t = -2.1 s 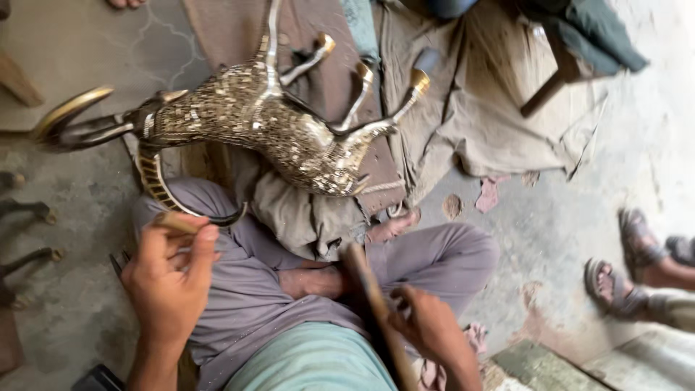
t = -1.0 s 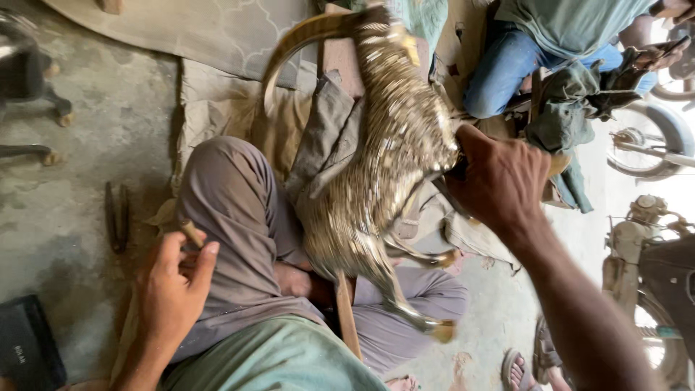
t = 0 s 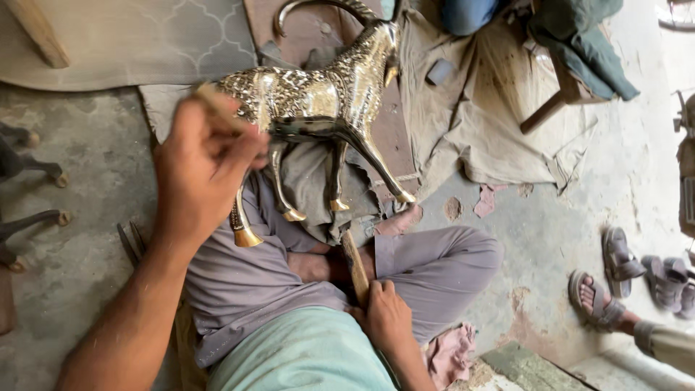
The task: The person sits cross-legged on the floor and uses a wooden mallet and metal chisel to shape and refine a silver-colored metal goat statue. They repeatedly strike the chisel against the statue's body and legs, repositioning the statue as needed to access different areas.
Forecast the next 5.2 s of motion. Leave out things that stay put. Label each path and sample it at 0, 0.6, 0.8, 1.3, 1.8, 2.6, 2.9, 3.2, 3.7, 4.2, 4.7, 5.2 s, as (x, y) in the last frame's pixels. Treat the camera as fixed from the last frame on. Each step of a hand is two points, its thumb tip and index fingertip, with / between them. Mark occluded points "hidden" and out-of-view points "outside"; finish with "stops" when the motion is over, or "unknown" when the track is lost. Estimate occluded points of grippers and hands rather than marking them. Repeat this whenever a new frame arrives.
flat wooden mallet: (359, 278) (477, 193) (440, 159) (473, 126) (461, 146) (472, 134) (453, 135) (483, 138) (437, 142) (477, 125) (458, 128) (439, 130)
small metal chisel: (223, 111) (360, 104) (361, 112) (362, 109) (370, 115) (373, 107) (374, 108) (373, 108) stops
left hand: (255, 134)/(236, 112) (363, 124)/(371, 94) (358, 126)/(369, 101) (357, 124)/(366, 100) (362, 129)/(375, 101) (362, 120)/(378, 95) (363, 121)/(375, 97) (361, 123)/(374, 98) (360, 122)/(376, 95) (362, 121)/(366, 97) (359, 119)/(367, 98) (352, 111)/(366, 95)
right hand: (350, 305)/(373, 288) (449, 236)/(469, 215) (451, 188)/(471, 159) (442, 170)/(448, 148) (437, 178)/(455, 153) (441, 172)/(455, 148) (442, 173)/(454, 152) (442, 174)/(452, 151) (438, 175)/(446, 154) (446, 170)/(453, 144) (443, 166)/(457, 142) (442, 161)/(450, 138)

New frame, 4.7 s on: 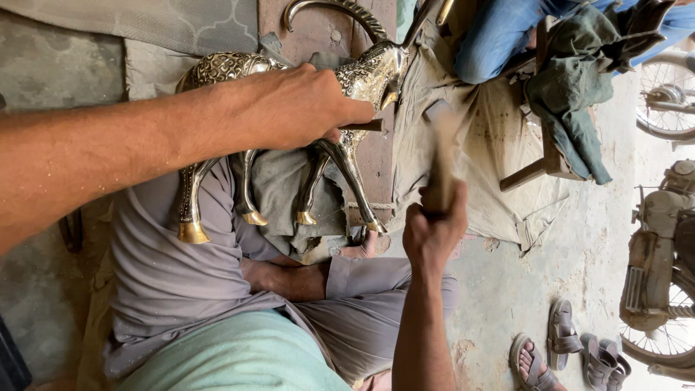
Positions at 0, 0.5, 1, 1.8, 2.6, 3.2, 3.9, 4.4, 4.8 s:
flat wooden mallet: (440, 172) (421, 169) (466, 172) (429, 155) (460, 142) (477, 135) (442, 133) (418, 144) (445, 132)
small metal chisel: (355, 126) (356, 123) (355, 119) (354, 118) (344, 109) (343, 103) (321, 102) (318, 93) (318, 101)
left hand: (339, 137)/(353, 118) (334, 126)/(353, 114) (336, 127)/(352, 109) (334, 126)/(347, 106) (332, 123)/(334, 101) (331, 122)/(336, 98) (316, 119)/(315, 92) (309, 120)/(311, 92) (303, 121)/(316, 88)
right hand: (416, 205)/(436, 184) (417, 200)/(429, 179) (417, 197)/(432, 180) (423, 187)/(434, 170) (428, 169)/(440, 156) (427, 168)/(440, 145) (419, 164)/(436, 141) (423, 156)/(438, 134) (418, 158)/(431, 140)

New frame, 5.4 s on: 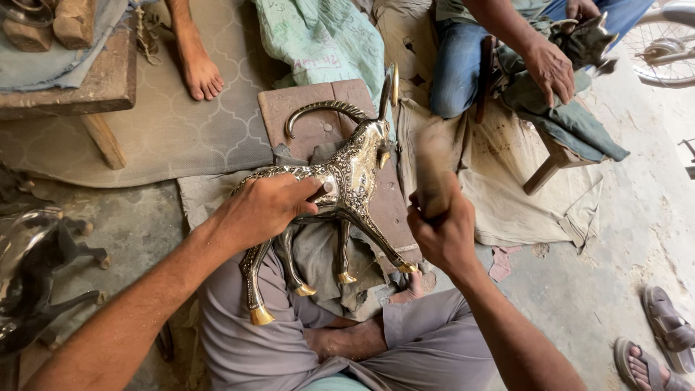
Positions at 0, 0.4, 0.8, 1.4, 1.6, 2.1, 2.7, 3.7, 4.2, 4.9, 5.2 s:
flat wooden mallet: (434, 179) (429, 177) (415, 203) (405, 211) (405, 211) (415, 207) (490, 324) (486, 306) (457, 287) (375, 262) (377, 244)
small metal chisel: (321, 190) (318, 191) (302, 200) (299, 207) (299, 207) (255, 190) (159, 282) (156, 313) (274, 186) (288, 207) (292, 200)
left hand: (314, 208)/(318, 183) (310, 208)/(312, 184) (304, 212)/(304, 192) (301, 216)/(303, 193) (298, 218)/(302, 196) (280, 202)/(266, 183) (187, 283)/(167, 272) (182, 317)/(168, 306) (290, 201)/(278, 176) (291, 219)/(293, 195) (296, 212)/(293, 193)
right hand: (419, 207)/(424, 187) (424, 206)/(422, 181) (421, 201)/(425, 183) (417, 216)/(417, 187) (416, 219)/(416, 192) (413, 245)/(427, 214) (467, 334)/(486, 322) (460, 299)/(472, 297) (418, 309)/(446, 287) (387, 286)/(390, 237) (386, 277)/(395, 224)

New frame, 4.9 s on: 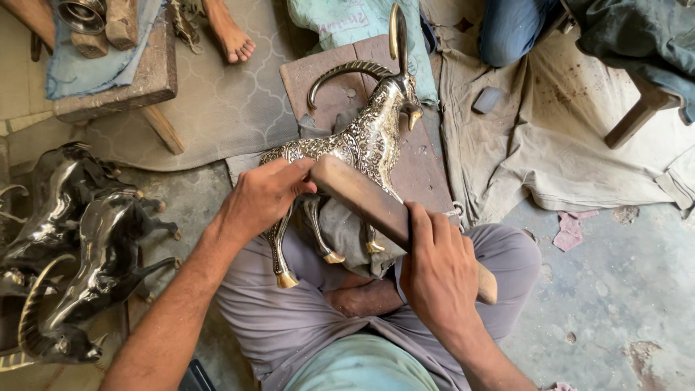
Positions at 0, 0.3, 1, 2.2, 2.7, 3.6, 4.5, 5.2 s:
flat wooden mallet: (400, 226) (400, 207) (387, 177) (368, 169) (352, 136) (356, 152) (333, 149) (352, 166)
small metal chisel: (307, 174) (311, 166) (288, 167) (269, 169) (265, 177) (252, 181) (250, 190) (251, 193)
left hand: (312, 185)/(311, 161) (315, 178)/(310, 159) (303, 175)/(288, 152) (289, 170)/(273, 146) (285, 172)/(268, 155) (273, 174)/(253, 164) (268, 186)/(249, 169) (265, 190)/(250, 175)
right hand: (414, 251)/(413, 199) (412, 242)/(417, 184) (407, 212)/(404, 158) (387, 189)/(368, 140) (392, 173)/(364, 121) (379, 167)/(339, 124) (367, 169)/(330, 125) (368, 168)/(339, 135)

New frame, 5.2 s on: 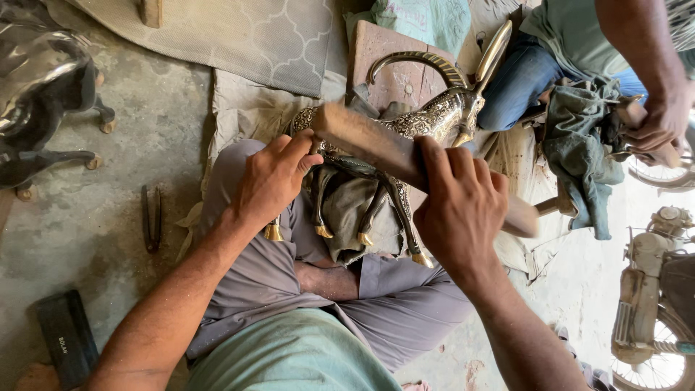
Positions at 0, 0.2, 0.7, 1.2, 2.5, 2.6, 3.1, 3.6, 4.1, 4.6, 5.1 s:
flat wooden mallet: (424, 168) (426, 163) (415, 152) (413, 154) (410, 158) (417, 136) (413, 160) (405, 149) (403, 171) (401, 167) (408, 164)
small metal chisel: (314, 143) (315, 141) (310, 143) (306, 145) (302, 150) (299, 149) (297, 151) (294, 155) (297, 163) (296, 158) (299, 164)
left hand: (333, 148)/(322, 125) (334, 146)/(321, 126) (330, 147)/(316, 131) (325, 151)/(313, 128) (319, 157)/(306, 136) (319, 156)/(305, 136) (317, 157)/(302, 139) (313, 163)/(300, 143) (317, 171)/(303, 150) (311, 166)/(302, 144) (309, 173)/(301, 147)
right hand: (436, 177)/(430, 137) (438, 178)/(428, 138) (434, 175)/(423, 134) (426, 174)/(421, 129) (423, 167)/(417, 130) (426, 171)/(425, 131) (423, 168)/(415, 134) (414, 172)/(412, 136) (410, 173)/(404, 143) (410, 180)/(407, 145) (418, 181)/(416, 148)

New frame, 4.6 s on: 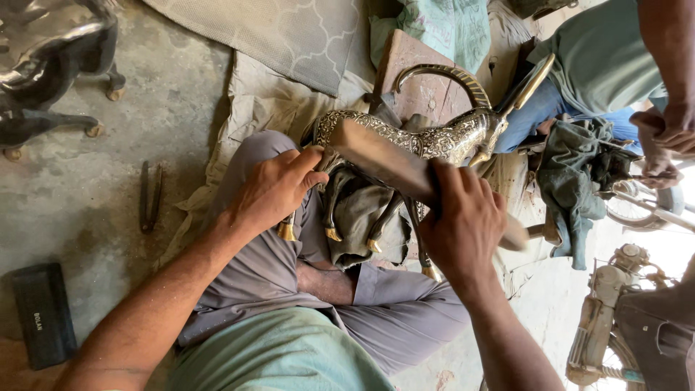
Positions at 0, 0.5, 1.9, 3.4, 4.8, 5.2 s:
engraved silver goat statue: (387, 146) (387, 146) (387, 146) (479, 77) (387, 163) (387, 163)
flat wooden mallet: (426, 182) (432, 181) (420, 195) (648, 169) (401, 267) (419, 241)
small metal chisel: (325, 160) (327, 166) (320, 177) outside (248, 168) (282, 133)
left hand: (338, 170)/(333, 146) (335, 177)/(332, 150) (330, 189)/(319, 169) outside (259, 183)/(248, 174) (300, 159)/(285, 137)
right hand: (432, 196)/(435, 163) (440, 199)/(443, 166) (414, 210)/(424, 182) (661, 139)/(621, 128) (384, 282)/(393, 263) (397, 262)/(423, 225)

